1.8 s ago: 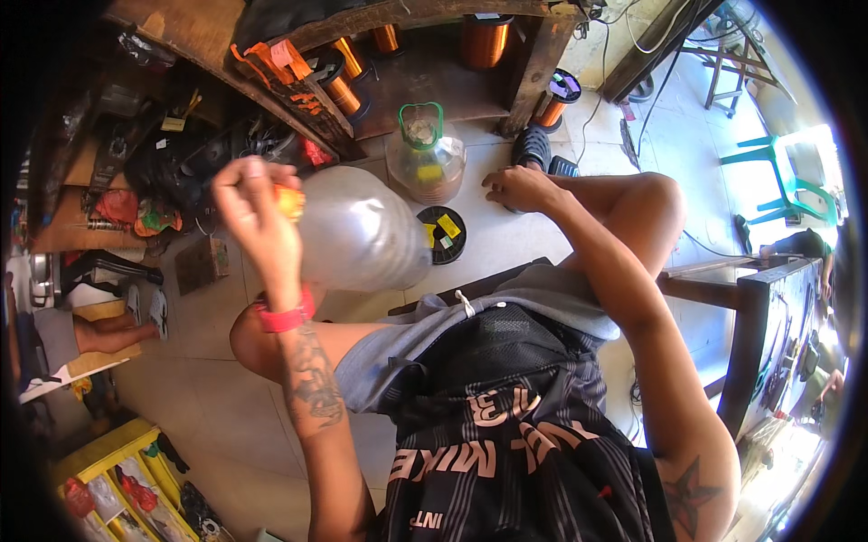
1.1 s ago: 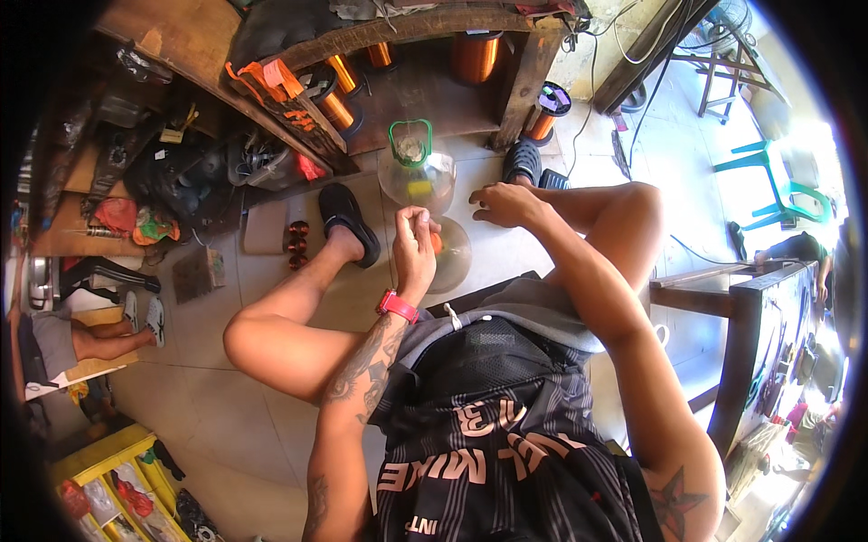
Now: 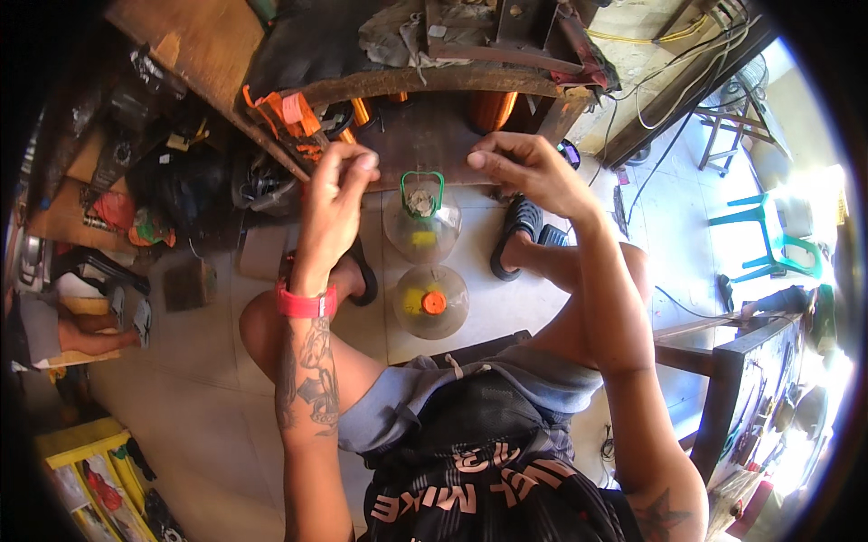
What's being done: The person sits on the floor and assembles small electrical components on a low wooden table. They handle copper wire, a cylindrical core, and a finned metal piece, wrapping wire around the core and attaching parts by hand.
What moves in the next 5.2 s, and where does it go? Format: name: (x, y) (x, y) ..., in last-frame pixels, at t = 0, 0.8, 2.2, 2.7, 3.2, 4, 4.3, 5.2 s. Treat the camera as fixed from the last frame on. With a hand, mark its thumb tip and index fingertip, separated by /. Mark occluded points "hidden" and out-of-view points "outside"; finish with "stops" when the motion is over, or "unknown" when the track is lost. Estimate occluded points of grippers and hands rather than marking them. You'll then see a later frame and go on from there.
thin copper wire: (423, 165) (427, 174) (450, 178) (432, 157) (434, 157) (494, 104) (497, 61) (416, 5)
left hand: (369, 157)/(369, 161) (409, 163)/(413, 165) (445, 198)/(447, 200) (417, 167)/(424, 160) (420, 153)/(405, 128) outside outside outside
right hand: (470, 158)/(471, 166) (455, 183)/(456, 174) (469, 174)/(462, 152) (438, 163)/(422, 178) (447, 159)/(448, 174) (510, 107)/(510, 130) (507, 63)/(499, 83) (441, 39)/(447, 49)

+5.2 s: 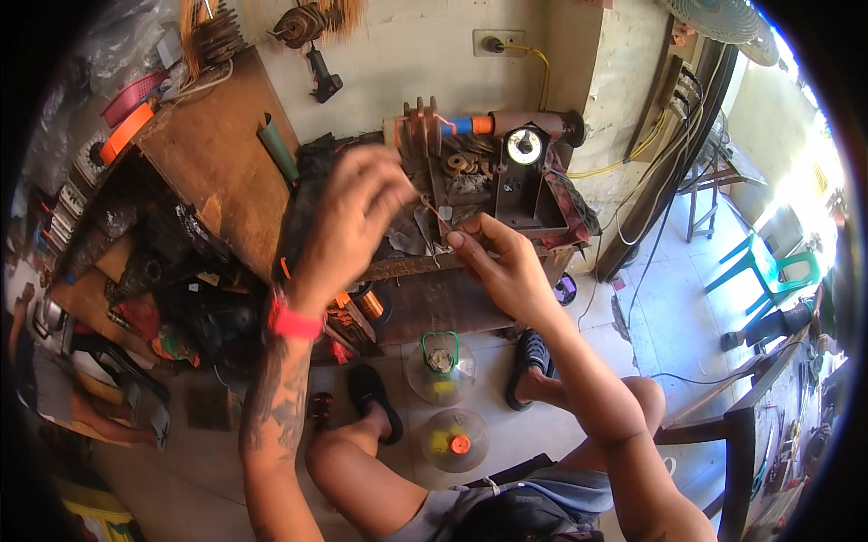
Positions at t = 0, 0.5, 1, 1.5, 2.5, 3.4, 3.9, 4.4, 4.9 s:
thin copper wire: (430, 207) (405, 171) (398, 187) (401, 182) (426, 210) (414, 223) (418, 232) (411, 237) (423, 241)
left hand: (405, 191)/(399, 184) (375, 74)/(369, 69) (393, 208)/(397, 214) (394, 188)/(404, 189) (400, 196)/(397, 165) (420, 277)/(412, 239) (423, 286)/(415, 246) (416, 292)/(408, 254) (428, 300)/(419, 262)
right hand: (453, 240)/(457, 241) (412, 199)/(417, 204) (438, 241)/(433, 240) (400, 196)/(405, 184) (428, 241)/(436, 233) (590, 131)/(597, 118) (557, 114)/(557, 100) (563, 104)/(564, 109) (565, 92)/(559, 117)

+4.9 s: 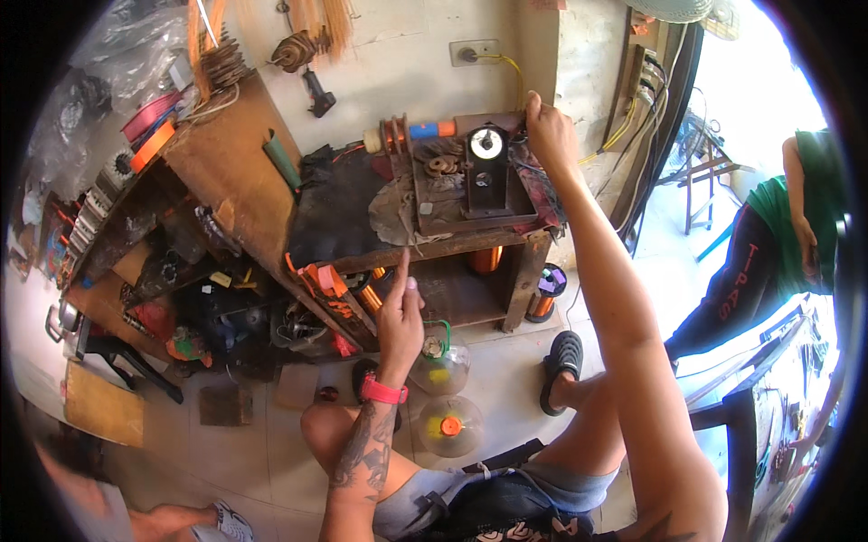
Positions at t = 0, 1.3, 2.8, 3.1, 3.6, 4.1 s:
right hand: (528, 92)/(528, 116) (528, 97)/(532, 115) (566, 120)/(562, 119) (556, 122)/(552, 121) (531, 123)/(544, 108) (539, 122)/(540, 108)

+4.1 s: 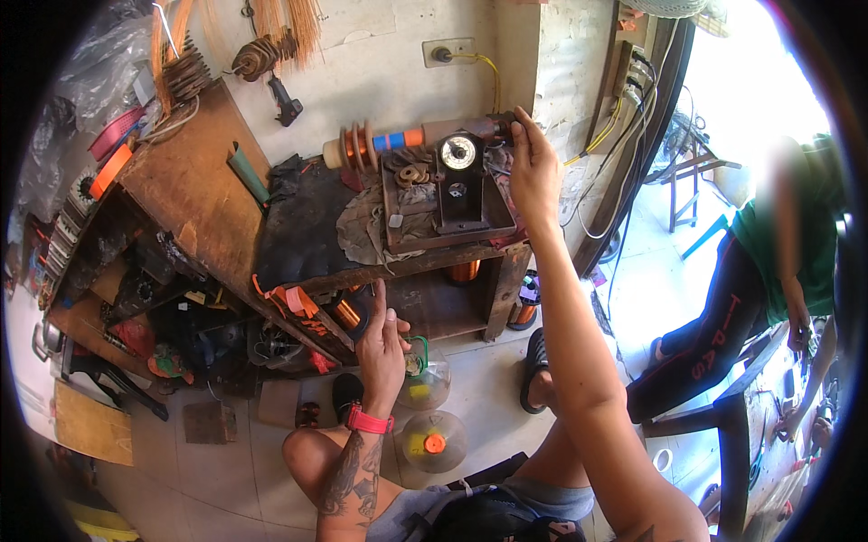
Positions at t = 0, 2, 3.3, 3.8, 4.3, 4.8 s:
thin copper wire: (377, 264) (386, 246) (383, 248) (382, 248) (381, 227) (380, 192)
left hand: (391, 312)/(378, 280) (401, 305)/(387, 270) (396, 299)/(384, 264) (393, 298)/(381, 261) (394, 295)/(388, 264) (352, 157)/(353, 130)
right hand: (517, 126)/(518, 111) (555, 121)/(554, 129) (515, 129)/(517, 113) (513, 111)/(514, 108) (373, 197)/(381, 190) (385, 207)/(381, 204)

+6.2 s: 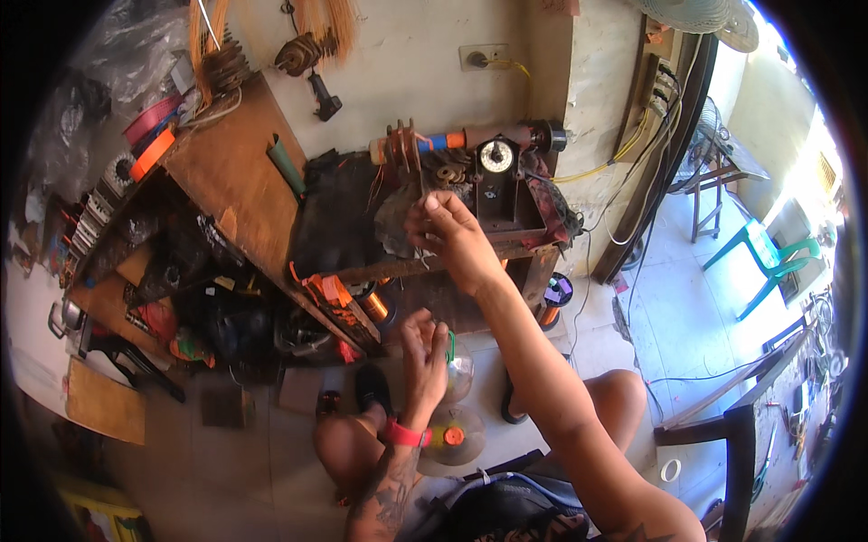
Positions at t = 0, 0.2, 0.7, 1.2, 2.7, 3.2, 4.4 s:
thin copper wire: (422, 194) (421, 189) (450, 224) (450, 234) (430, 211) (425, 210) (423, 208)
left hand: (444, 326)/(435, 315) (466, 348)/(467, 337) (400, 336)/(393, 308) (431, 242)/(427, 243) (422, 221)/(423, 212) (418, 216)/(416, 210) (414, 215)/(417, 201)
right hand: (430, 199)/(420, 205) (431, 197)/(421, 201) (445, 238)/(449, 224) (467, 229)/(478, 224) (441, 226)/(438, 199) (438, 226)/(431, 201) (436, 224)/(435, 205)

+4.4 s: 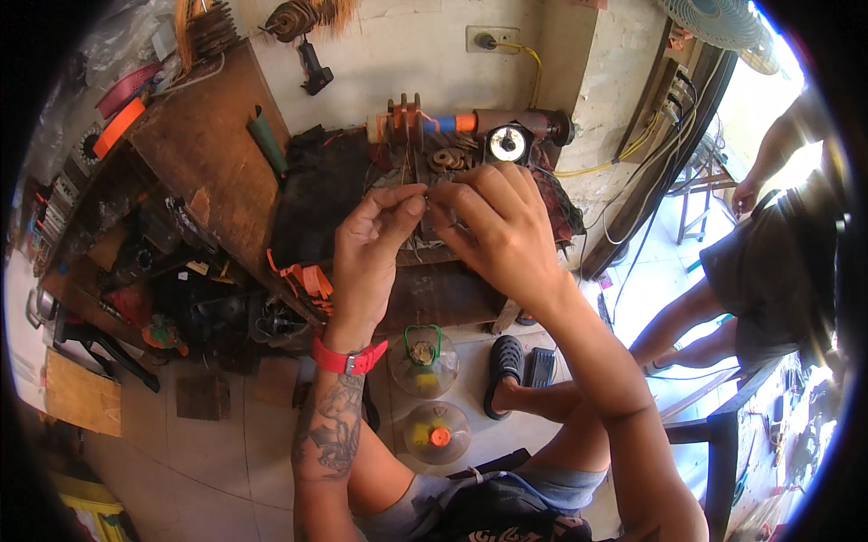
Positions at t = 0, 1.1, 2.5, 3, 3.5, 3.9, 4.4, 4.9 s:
thin copper wire: (427, 196) (442, 185) (428, 191) (440, 178) (443, 231) (424, 196) (423, 157) (416, 156)
left hand: (416, 205)/(419, 188) (432, 208)/(429, 194) (413, 192)/(417, 189) (423, 199)/(421, 187) (439, 233)/(442, 219) (454, 251)/(459, 240) (409, 181)/(423, 166) (418, 172)/(423, 164)
right hand: (441, 217)/(443, 195) (448, 197)/(450, 189) (446, 200)/(450, 184) (450, 197)/(455, 177) (446, 250)/(447, 248) (429, 167)/(432, 171) (514, 216)/(522, 200) (576, 106)/(574, 120)

